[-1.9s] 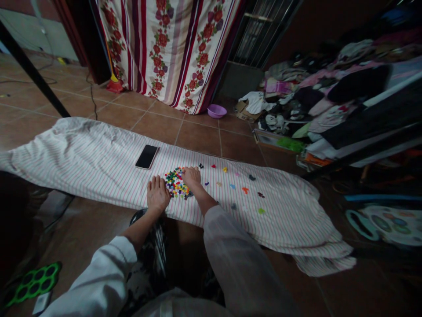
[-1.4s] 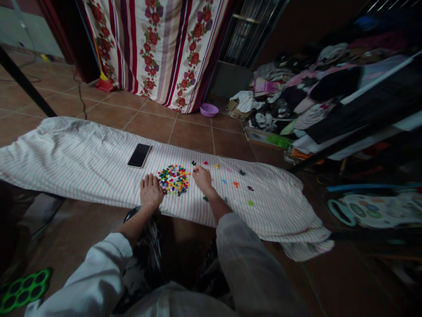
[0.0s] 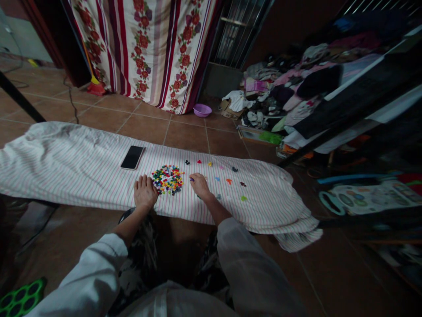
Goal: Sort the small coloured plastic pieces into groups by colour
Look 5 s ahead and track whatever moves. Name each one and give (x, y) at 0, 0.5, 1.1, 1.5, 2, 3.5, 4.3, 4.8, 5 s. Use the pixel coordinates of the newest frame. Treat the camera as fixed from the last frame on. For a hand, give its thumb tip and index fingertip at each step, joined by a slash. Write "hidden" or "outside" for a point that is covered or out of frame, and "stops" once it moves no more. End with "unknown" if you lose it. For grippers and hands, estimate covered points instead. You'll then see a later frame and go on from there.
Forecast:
small orange plastic piece: hidden hidden hidden hidden hidden (185, 171) (219, 175) (233, 184) (233, 184)
right hand: (192, 181)/(188, 179) (192, 181)/(188, 180) (191, 180)/(188, 178) (191, 180)/(188, 177) (187, 175)/(184, 175) (187, 173)/(184, 173) (217, 176)/(215, 175) (235, 185)/(232, 184) (235, 185)/(232, 184)

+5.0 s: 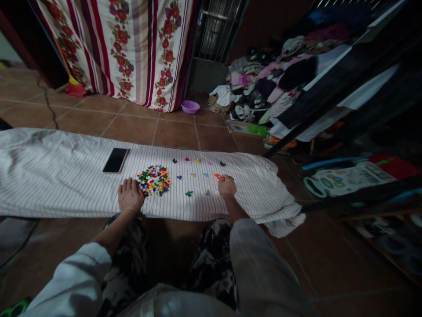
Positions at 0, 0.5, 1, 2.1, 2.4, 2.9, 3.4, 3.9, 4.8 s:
small purple plastic piece: hidden hidden hidden hidden (159, 175) (160, 172) (179, 175) (177, 175) hidden
right hand: (223, 179)/(221, 178) (223, 178)/(220, 176) (181, 176)/(178, 176) (162, 179)/(158, 179) (161, 178)/(158, 180) (163, 173)/(160, 173) (181, 175)/(177, 175) (178, 177)/(175, 176) (170, 181)/(167, 182)

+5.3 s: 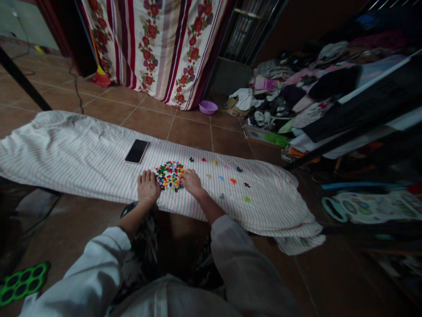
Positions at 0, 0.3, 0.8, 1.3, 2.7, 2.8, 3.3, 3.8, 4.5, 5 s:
small black plastic piece: hidden hidden (179, 179) (180, 179) (193, 158) (193, 159) (194, 159) hidden hidden hidden
left hand: (156, 181)/(154, 173) (157, 181)/(154, 173) (157, 181)/(154, 173) (156, 181)/(155, 174) (157, 181)/(154, 173) (157, 182)/(155, 173) (156, 181)/(155, 174) (167, 187)/(159, 174) (170, 193)/(162, 179) (169, 194)/(163, 180)
right hand: (182, 178)/(179, 178) (181, 178)/(179, 179) (180, 179)/(178, 178) (181, 183)/(178, 179) (196, 159)/(192, 158) (196, 159)/(193, 158) (214, 182)/(209, 178) (203, 208)/(198, 202) (178, 198)/(181, 189) (181, 194)/(181, 185)

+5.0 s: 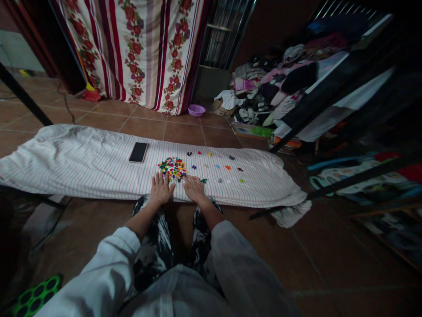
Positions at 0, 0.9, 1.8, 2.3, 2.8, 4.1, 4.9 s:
small dark grey plastic piece: hidden hidden hidden hidden hidden (188, 173) (217, 160)
left hand: (173, 185)/(166, 174) (178, 186)/(167, 173) (181, 182)/(184, 173) (182, 178)/(182, 170) unknown
right hand: (184, 183)/(183, 177) (191, 188)/(184, 176) (190, 189)/(185, 177) (190, 189)/(185, 178) (190, 188)/(185, 177) (187, 178)/(184, 176) (214, 163)/(212, 162)

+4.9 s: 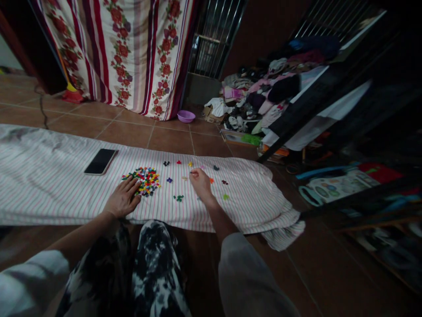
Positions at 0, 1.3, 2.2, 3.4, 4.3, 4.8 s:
small dark grey plastic piece: (192, 173) (218, 168) (211, 169) hidden hidden hidden
small dark grey plastic piece: hidden hidden hidden (150, 193) (179, 179) (212, 170)
right hand: (191, 175)/(190, 173) (223, 168)/(219, 167) (166, 188)/(161, 188) (152, 196)/(150, 195) (180, 181)/(178, 181) (212, 172)/(211, 170)

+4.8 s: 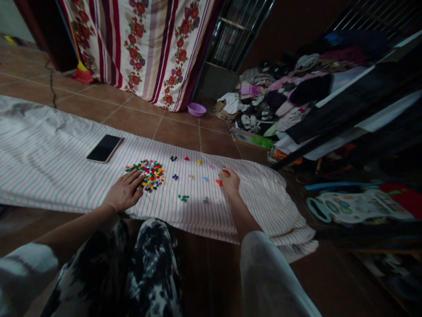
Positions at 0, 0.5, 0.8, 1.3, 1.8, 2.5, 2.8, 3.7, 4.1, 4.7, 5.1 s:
small black plastic piece: hidden hidden hidden hidden hidden (155, 187) (158, 185) (166, 176) (176, 160) (177, 156) (173, 158)
right hand: (222, 173)/(221, 170) (228, 173)/(228, 168) (229, 173)/(230, 166) (226, 173)/(225, 170) (180, 178)/(176, 176) (157, 189)/(154, 188) (159, 187)/(155, 187) (169, 179)/(165, 177) (178, 163)/(175, 160) (178, 158)/(175, 155) (176, 159)/(172, 157)

